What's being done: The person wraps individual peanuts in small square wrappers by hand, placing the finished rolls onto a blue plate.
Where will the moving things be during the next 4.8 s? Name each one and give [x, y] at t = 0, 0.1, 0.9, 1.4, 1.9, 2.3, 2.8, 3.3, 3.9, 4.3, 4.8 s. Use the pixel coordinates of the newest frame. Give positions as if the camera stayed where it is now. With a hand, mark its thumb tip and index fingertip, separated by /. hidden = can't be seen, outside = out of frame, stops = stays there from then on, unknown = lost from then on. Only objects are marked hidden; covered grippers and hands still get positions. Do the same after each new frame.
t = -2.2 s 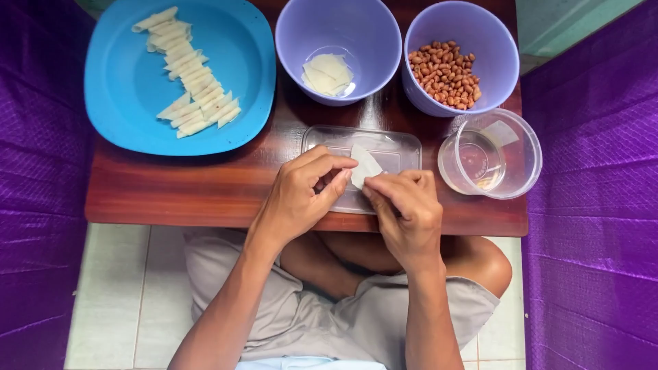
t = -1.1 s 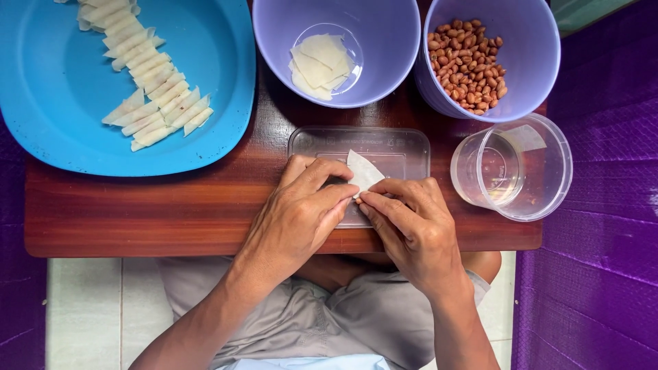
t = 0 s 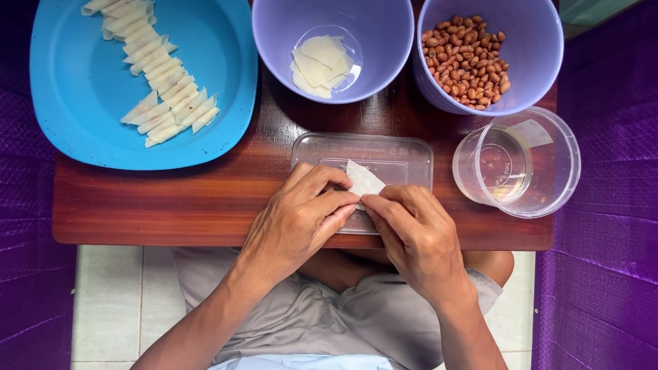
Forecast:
white square wrapper: [363, 182] [362, 182] [360, 182] [361, 182] [360, 184] [358, 181] [359, 181] [359, 178] [356, 177] [354, 178] [349, 179]
left hand: [352, 205]/[356, 198] [353, 206]/[354, 198] [354, 204]/[352, 200] [354, 204]/[355, 201] [351, 206]/[353, 195] [349, 204]/[352, 195] [353, 203]/[349, 202] [354, 202]/[352, 196] [350, 197]/[350, 192] [350, 194]/[350, 191] [348, 192]/[349, 183]
right hand: [374, 209]/[367, 195] [367, 213]/[365, 195] [369, 206]/[363, 196] [373, 203]/[369, 196] [366, 208]/[363, 198] [364, 203]/[362, 199] [368, 200]/[363, 200] [370, 196]/[364, 195] [365, 195]/[362, 193] [368, 192]/[363, 192] [367, 189]/[357, 184]

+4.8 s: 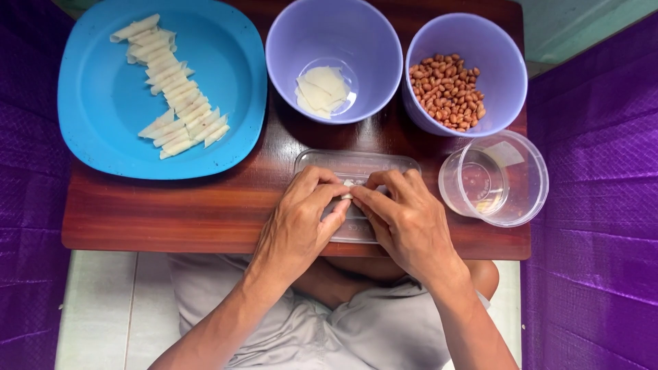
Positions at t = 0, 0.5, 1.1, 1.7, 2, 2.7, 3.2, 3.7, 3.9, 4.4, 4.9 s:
white square wrapper: [349, 189] [345, 190] [347, 190] [340, 218] [341, 232] [295, 237] [142, 163] [143, 116] [146, 116] [146, 113] [150, 112]
left hand: [348, 201]/[349, 193] [345, 198]/[346, 184] [344, 198]/[344, 181] [340, 222]/[333, 203] [344, 239]/[345, 221] [312, 249]/[293, 234] [91, 160]/[113, 167] [141, 123]/[141, 121] [150, 123]/[148, 123] [145, 118]/[145, 117] [150, 117]/[149, 116]
right hand: [365, 199]/[356, 194] [365, 194]/[360, 192] [358, 190]/[348, 190] [349, 215]/[335, 217] [347, 226]/[335, 237] [308, 248]/[294, 235] [161, 166]/[157, 160] [155, 113]/[173, 117] [157, 112]/[172, 116] [156, 107]/[164, 105] [162, 101]/[170, 101]

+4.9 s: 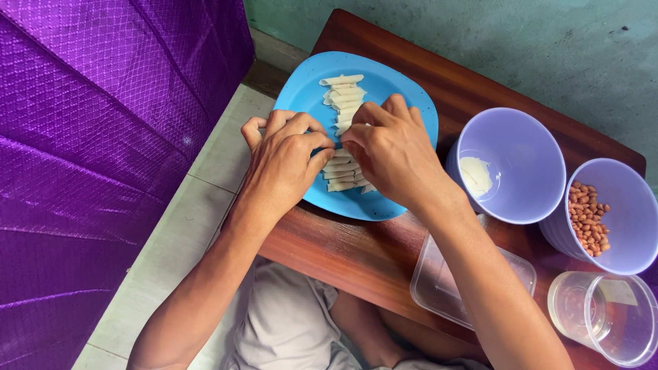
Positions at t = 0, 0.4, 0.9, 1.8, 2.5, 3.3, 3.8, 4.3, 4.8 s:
white square wrapper: hidden hidden hidden [461, 177] [543, 205] [481, 282] [486, 283] stops
left hand: [332, 152]/[329, 150] [334, 152]/[330, 150] [336, 152]/[330, 154] [517, 132]/[521, 126] [552, 210]/[557, 194] [478, 274]/[473, 273] [569, 284]/[561, 281] [583, 228]/[595, 209] [591, 230]/[596, 211]
right hand: [348, 144]/[354, 146] [355, 144]/[361, 145] [359, 150]/[361, 150] [476, 184]/[477, 179] [555, 212]/[553, 216] [494, 295]/[493, 292] [567, 321]/[567, 312] [573, 232]/[578, 196] [581, 219]/[574, 210]

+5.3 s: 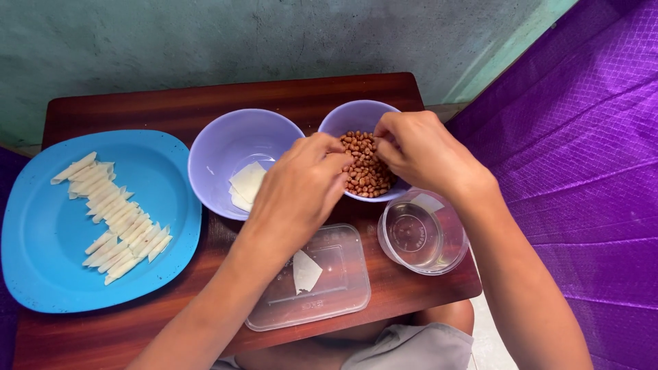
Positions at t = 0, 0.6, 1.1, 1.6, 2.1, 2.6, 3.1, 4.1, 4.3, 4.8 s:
reddish-brown peanut: hidden hidden [389, 147] [309, 292] [302, 288] [301, 286] [300, 284] hidden hidden hidden
left hand: [342, 176]/[347, 167] [356, 167]/[358, 154] [356, 153]/[365, 155] [291, 299]/[292, 293] [296, 297]/[296, 293] [295, 294]/[294, 292] [295, 288]/[294, 288] [295, 289]/[292, 290] [294, 291]/[293, 287] [293, 291]/[294, 284]
right hand: [378, 142]/[382, 144] [397, 123]/[396, 141] [391, 137]/[392, 147] [317, 294]/[312, 294] [310, 290]/[308, 291] [312, 286]/[309, 285] [310, 286]/[307, 285] [310, 286]/[306, 285] [310, 282]/[308, 282] [313, 291]/[303, 289]

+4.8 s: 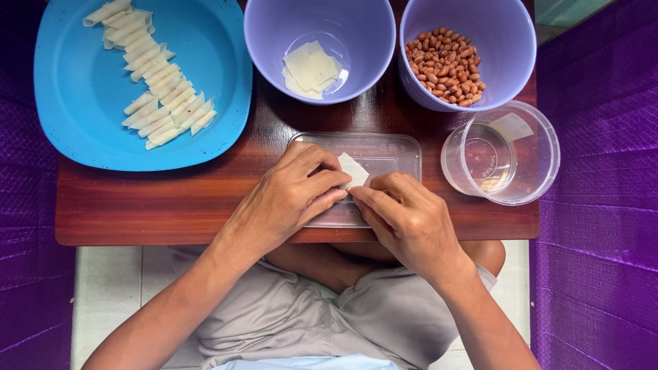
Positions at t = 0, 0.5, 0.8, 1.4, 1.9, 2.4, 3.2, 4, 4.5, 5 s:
right hand: [362, 197]/[353, 192] [357, 193]/[352, 188] [359, 190]/[355, 187] [358, 186]/[360, 187] [358, 189]/[355, 187] [357, 191]/[357, 187] [351, 184]/[353, 182] stops

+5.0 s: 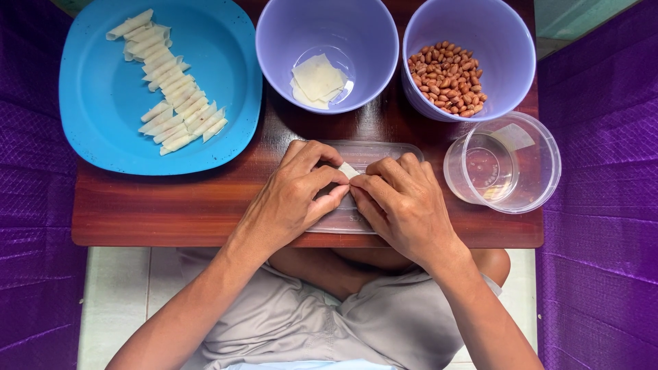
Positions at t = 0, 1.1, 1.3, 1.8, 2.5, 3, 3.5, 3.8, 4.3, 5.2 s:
white square wrapper: [349, 172] [344, 170] [344, 169] [343, 169] [343, 167] [342, 167] [341, 168] [338, 169] [331, 183] [157, 170]
left hand: [345, 188]/[343, 185] [343, 186]/[341, 181] [343, 184]/[341, 180] [341, 181]/[340, 178] [341, 178]/[340, 176] [340, 176]/[340, 173] [339, 175]/[340, 170] [332, 168]/[334, 150] [332, 198]/[325, 188] [148, 189]/[131, 177]
right hand: [357, 188]/[357, 185] [359, 183]/[356, 179] [356, 180]/[358, 177] [355, 178]/[354, 173] [356, 176]/[354, 172] [354, 175]/[351, 168] [356, 173]/[354, 169] [349, 171]/[348, 165] [341, 184]/[334, 180] [164, 183]/[171, 176]

